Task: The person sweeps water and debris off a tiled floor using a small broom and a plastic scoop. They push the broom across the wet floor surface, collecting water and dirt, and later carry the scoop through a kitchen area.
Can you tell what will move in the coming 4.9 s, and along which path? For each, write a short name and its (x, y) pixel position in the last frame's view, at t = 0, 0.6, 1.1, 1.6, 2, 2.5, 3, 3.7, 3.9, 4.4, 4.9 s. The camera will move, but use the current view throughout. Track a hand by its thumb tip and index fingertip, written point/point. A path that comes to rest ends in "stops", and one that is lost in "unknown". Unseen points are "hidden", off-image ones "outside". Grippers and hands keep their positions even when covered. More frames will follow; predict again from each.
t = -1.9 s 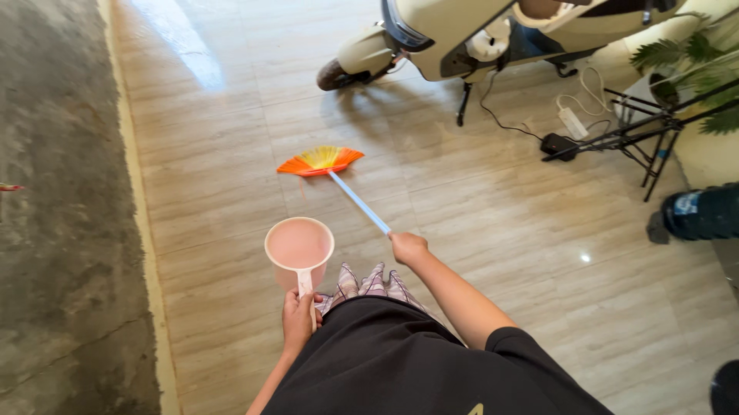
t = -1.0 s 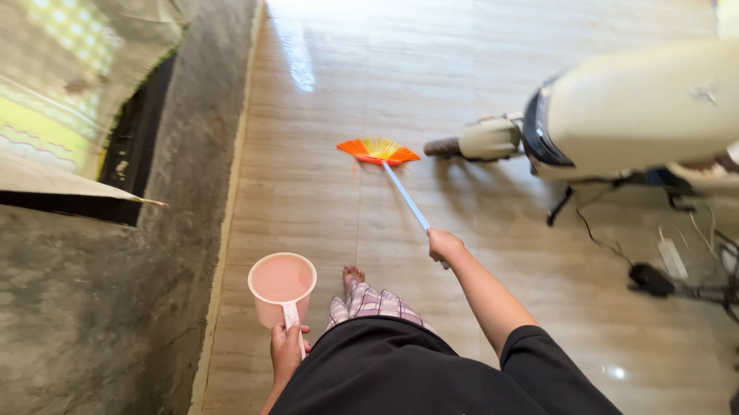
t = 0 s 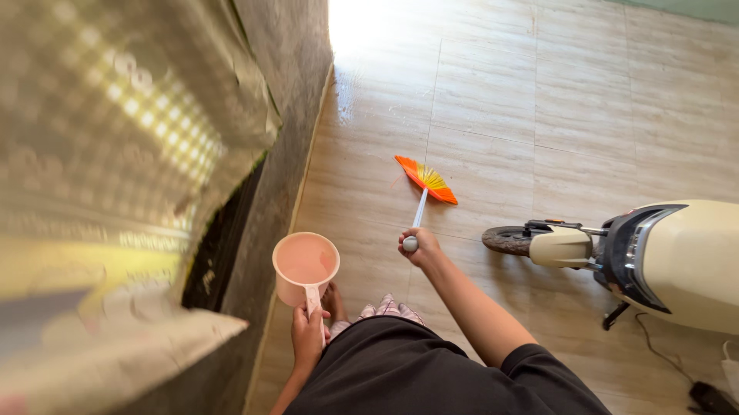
orange and yellow broom with pale blue handle: (425, 190) (434, 143) (499, 104) (583, 116) (619, 121) (640, 113) outside outside outside outside outside
pink plastic water scoop: (307, 269) (318, 202) (385, 134) (444, 108) (501, 60) (576, 39) (634, 34) (672, 47) (677, 48) outside outside
left hand: (317, 307)/(318, 306) (315, 233)/(315, 235) (386, 163)/(383, 166) (442, 129)/(438, 134) (494, 75)/(489, 82) (566, 47)/(555, 55) (628, 42)/(614, 50) (669, 56)/(653, 65) (674, 59)/(662, 66) (734, 41)/(722, 48) outside/(731, 49)
right hand: (402, 232)/(404, 232) (418, 200)/(417, 206) (475, 154)/(472, 158) (525, 135)/(523, 137) (560, 130)/(555, 132) (576, 122)/(577, 120) (687, 144)/(686, 141) (691, 138)/(689, 137) (715, 123)/(718, 122) outside outside

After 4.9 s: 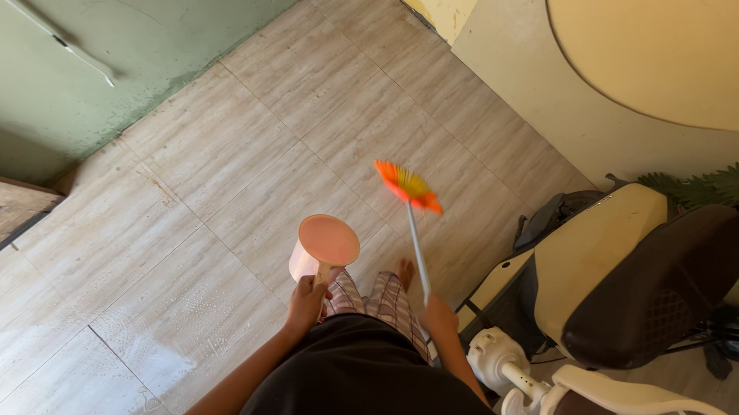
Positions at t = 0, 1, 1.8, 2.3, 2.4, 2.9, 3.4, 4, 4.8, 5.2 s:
orange and yellow broom with pale blue handle: (408, 201) (455, 140) (439, 121) (419, 47) (419, 45) (422, 20) outside outside outside outside
pink plastic water scoop: (326, 250) (398, 179) (378, 161) (363, 91) (356, 86) (350, 29) outside outside outside outside
left hand: (322, 283)/(321, 282) (404, 207)/(399, 210) (387, 183)/(386, 190) (371, 114)/(371, 121) (363, 108)/(363, 115) (358, 53)/(358, 63) outside/(386, 11) outside outside outside
right hand: (426, 309)/(430, 301) (508, 229)/(508, 225) (499, 212)/(498, 207) (477, 135)/(474, 127) (490, 138)/(490, 128) (473, 91)/(472, 89) (494, 21)/(493, 19) outside outside outside

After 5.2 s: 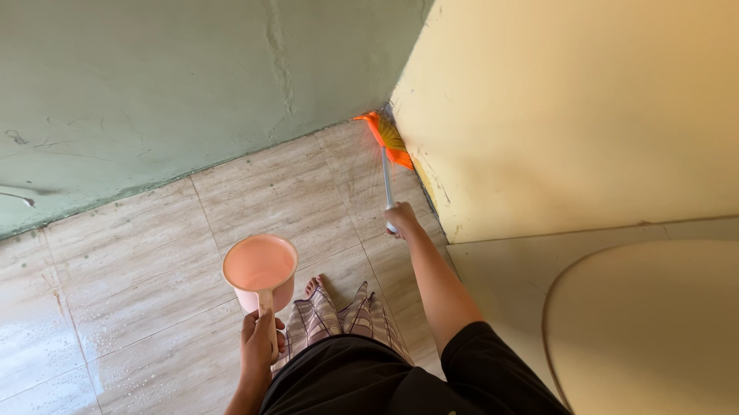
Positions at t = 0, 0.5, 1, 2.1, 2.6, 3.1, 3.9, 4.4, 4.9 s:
orange and yellow broom with pale blue handle: (383, 149) (373, 192) (353, 154) (322, 191) (324, 255) (282, 309) (250, 379) (254, 363) (301, 394)
pink plastic water scoop: (261, 273) (255, 277) (246, 284) (258, 349) (254, 397) (241, 400) outside outside outside
left hand: (267, 310)/(271, 314) (260, 312)/(266, 315) (254, 319)/(259, 323) (266, 390)/(271, 393) outside outside outside outside outside
right hand: (384, 214)/(387, 214) (434, 328)/(429, 296) (404, 256)/(400, 229) (382, 289)/(377, 262) (434, 377)/(425, 354) (386, 400)/(383, 379) outside outside outside

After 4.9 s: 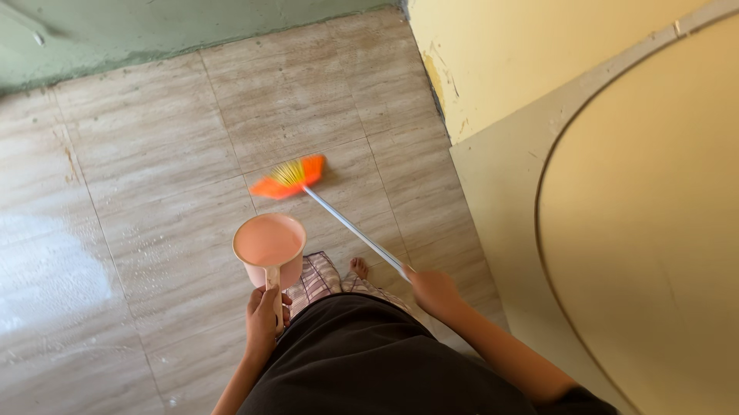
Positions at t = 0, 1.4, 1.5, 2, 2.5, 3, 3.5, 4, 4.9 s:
orange and yellow broom with pale blue handle: (305, 188) (175, 215) (153, 201) (103, 156) (52, 116) (4, 120) outside outside outside
pink plastic water scoop: (270, 250) (51, 369) (46, 369) (9, 334) outside outside outside outside outside
left hand: (272, 285)/(279, 289) (83, 396)/(99, 392) (76, 397)/(93, 394) (35, 369)/(54, 365) outside outside outside outside outside
right hand: (416, 279)/(402, 260) (315, 277)/(296, 256) (289, 259)/(270, 238) (255, 247)/(238, 225) (168, 200)/(162, 177) (134, 195)/(158, 203) (110, 215)/(105, 204) (49, 215)/(42, 202) outside

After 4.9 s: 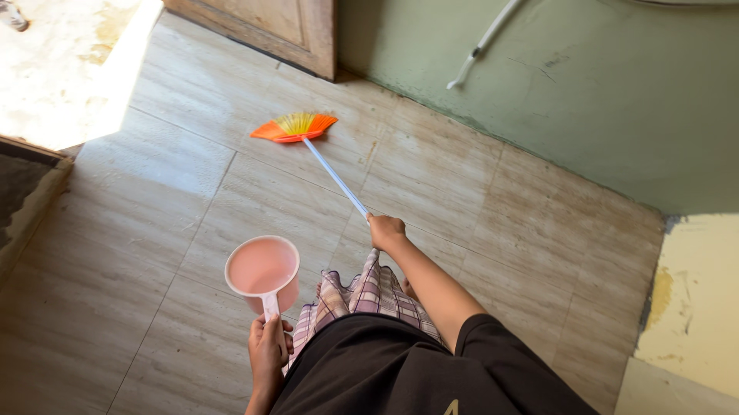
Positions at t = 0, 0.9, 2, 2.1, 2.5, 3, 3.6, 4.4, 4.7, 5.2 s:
orange and yellow broom with pale blue handle: (304, 138) (253, 132) (143, 84) (123, 76) (100, 121) (13, 89) (21, 117) outside outside outside
pink plastic water scoop: (263, 274) (177, 239) (106, 203) (91, 199) (20, 200) outside outside outside outside outside
left hand: (273, 315)/(276, 314) (194, 272)/(201, 274) (122, 235)/(134, 237) (106, 231)/(119, 234) (34, 234)/(50, 237) outside outside outside outside outside
right hand: (378, 238)/(370, 219) (345, 198)/(341, 191) (245, 149)/(241, 141) (229, 149)/(223, 139) (212, 194)/(207, 180) (105, 166)/(110, 160) (109, 211)/(114, 192) (38, 133)/(49, 116) (47, 236)/(59, 213) (2, 251)/(17, 234)

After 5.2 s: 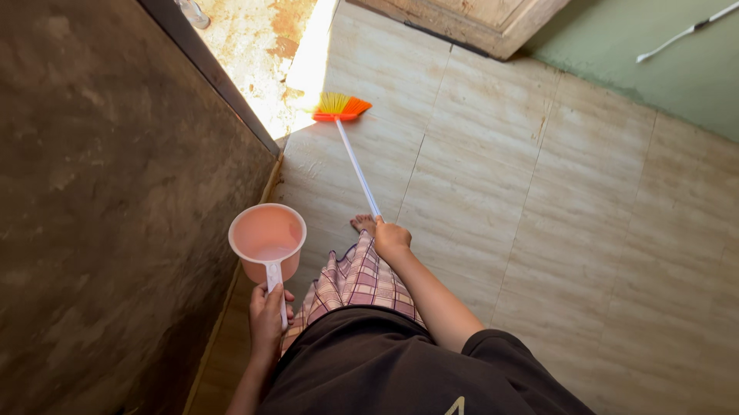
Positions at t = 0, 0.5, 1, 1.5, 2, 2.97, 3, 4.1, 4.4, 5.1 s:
orange and yellow broom with pale blue handle: (337, 120) (372, 236) (398, 208) (423, 339) (446, 302) outside outside outside outside outside
pink plastic water scoop: (268, 243) (265, 288) (309, 305) (316, 376) outside outside outside outside outside outside
left hand: (277, 284)/(280, 284) (266, 327)/(268, 324) (303, 347)/(303, 344) outside/(308, 413) outside outside outside outside outside outside
right hand: (383, 233)/(381, 218) (423, 389)/(425, 369) (404, 324)/(408, 311) outside outside/(441, 405) outside outside outside outside outside

